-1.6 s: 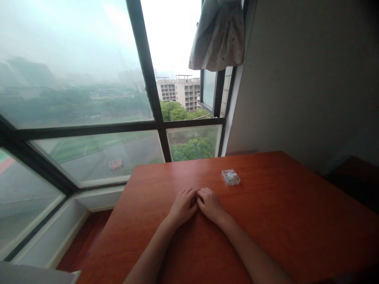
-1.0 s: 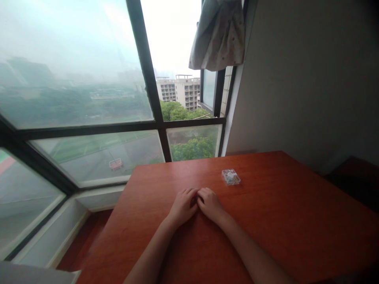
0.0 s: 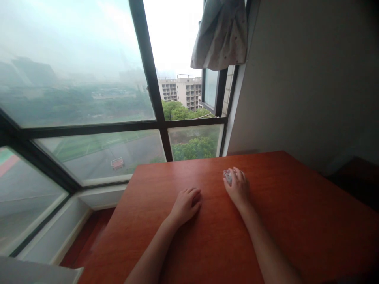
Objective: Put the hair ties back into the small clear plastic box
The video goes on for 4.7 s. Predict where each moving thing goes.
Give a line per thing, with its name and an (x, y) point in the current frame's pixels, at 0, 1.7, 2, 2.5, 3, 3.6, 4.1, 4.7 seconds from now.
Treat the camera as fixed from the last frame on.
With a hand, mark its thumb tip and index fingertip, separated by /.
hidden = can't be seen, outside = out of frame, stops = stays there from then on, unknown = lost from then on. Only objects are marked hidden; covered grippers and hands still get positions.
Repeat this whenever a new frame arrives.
small clear plastic box: (230, 177) hidden (158, 183) (156, 180) (187, 188) (191, 185) (170, 174) (166, 176)
clear plastic box lid: (230, 174) (206, 185) (206, 186) (209, 191) (205, 177) (203, 179) (193, 179) (180, 179)
right hand: (224, 178)/(226, 172) (204, 186)/(203, 180) (204, 187)/(203, 180) (210, 183)/(205, 180) (210, 187)/(207, 184) (204, 192)/(203, 184) (190, 195)/(192, 187) (179, 198)/(174, 190)

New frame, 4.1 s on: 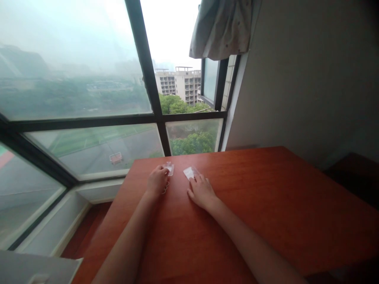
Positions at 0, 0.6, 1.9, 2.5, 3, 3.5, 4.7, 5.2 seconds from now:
clear plastic box lid: (191, 174) (178, 174) stops
right hand: (188, 190)/(190, 182) (176, 192)/(172, 184) (202, 188)/(199, 191) stops

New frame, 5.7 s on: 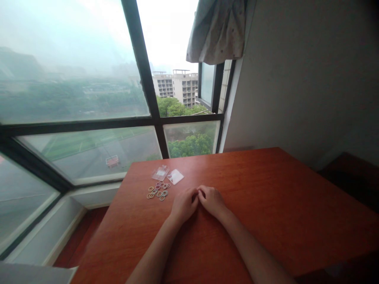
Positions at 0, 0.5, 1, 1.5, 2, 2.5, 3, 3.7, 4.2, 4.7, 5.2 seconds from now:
small clear plastic box: (161, 174) (161, 174) (161, 174) (161, 174) (161, 174) (161, 174) (161, 174) (161, 174) (161, 174) (162, 173) (174, 176)
clear plastic box lid: (175, 177) (175, 177) (175, 177) (175, 177) (175, 177) (175, 177) (175, 177) (175, 177) (175, 177) (176, 177) (186, 179)
bunch of small colorful hair ties: (159, 191) (159, 191) (159, 191) (159, 191) (159, 191) (159, 191) (159, 191) (159, 191) (159, 191) (163, 191) (171, 188)
left hand: (196, 196)/(198, 198) (196, 197)/(198, 199) (196, 197)/(198, 199) (196, 197)/(198, 199) (197, 197)/(198, 199) (196, 197)/(198, 199) (196, 197)/(198, 198) (196, 197)/(198, 198) (172, 178)/(173, 178) (159, 179)/(159, 177) (173, 185)/(173, 181)
right hand: (200, 192)/(198, 194) (200, 192)/(198, 194) (200, 192)/(198, 194) (200, 192)/(198, 194) (200, 192)/(198, 194) (200, 192)/(198, 194) (200, 192)/(198, 194) (200, 192)/(198, 194) (198, 192)/(196, 193) (182, 186)/(181, 180) (192, 185)/(192, 184)

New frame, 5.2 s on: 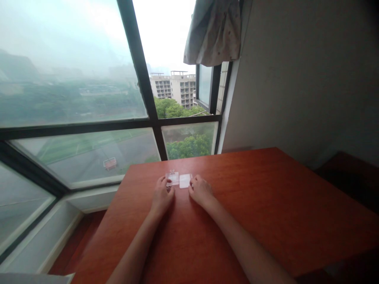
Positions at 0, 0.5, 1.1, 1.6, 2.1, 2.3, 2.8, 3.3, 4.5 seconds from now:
small clear plastic box: (172, 178) (196, 187) (189, 187) (184, 187) stops
clear plastic box lid: (185, 181) (208, 184) (200, 185) (197, 186) stops
bunch of small colorful hair ties: (169, 190) (194, 200) (192, 208) (192, 208) (192, 208) (193, 207) (195, 205) stops
left hand: (172, 187)/(172, 183) (196, 199)/(196, 192) (182, 193)/(184, 193) (179, 195)/(180, 195) (178, 205)/(180, 194) (185, 221)/(186, 213) (190, 207)/(192, 207) (188, 217)/(188, 211) (183, 210)/(186, 212)
right hand: (191, 186)/(191, 186) (214, 187)/(214, 186) (207, 188)/(206, 188) (205, 191)/(203, 192) (202, 193)/(199, 190) (199, 202)/(196, 198) (202, 202)/(199, 201) (204, 200)/(203, 200) (201, 202)/(200, 203)

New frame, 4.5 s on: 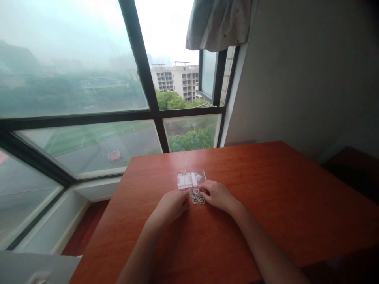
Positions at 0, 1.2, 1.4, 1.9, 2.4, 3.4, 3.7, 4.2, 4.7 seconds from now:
bunch of small colorful hair ties: (197, 196) (193, 195) (191, 195) (192, 195) (191, 200) stops
left hand: (184, 201)/(188, 203) (186, 198)/(185, 198) (190, 202)/(187, 196) (188, 200)/(186, 195) (182, 190)/(184, 187) (176, 195)/(175, 198) (181, 203)/(181, 206) (184, 202)/(183, 204) (185, 198)/(185, 199)
right hand: (203, 193)/(202, 195) (201, 195)/(199, 195) (200, 196)/(196, 194) (203, 191)/(200, 190) (204, 189)/(201, 187) (208, 189)/(206, 191) (208, 189)/(206, 191) (207, 190)/(205, 191) (198, 199)/(196, 200)

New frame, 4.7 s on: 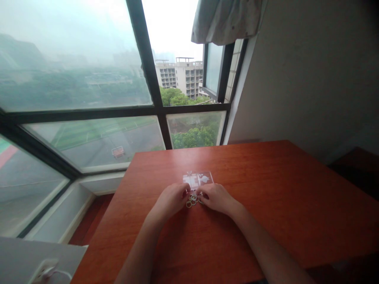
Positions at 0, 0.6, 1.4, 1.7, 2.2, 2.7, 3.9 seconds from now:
left hand: (188, 195)/(187, 196) (194, 196)/(194, 199) (194, 195)/(194, 199) (195, 195)/(195, 199) (195, 195)/(195, 198) (184, 180)/(185, 181) (190, 193)/(192, 197)
right hand: (201, 196)/(198, 197) (204, 190)/(203, 190) (204, 190)/(202, 189) (199, 184)/(197, 184) (192, 178)/(191, 177) (203, 191)/(201, 192) (203, 183)/(202, 184)

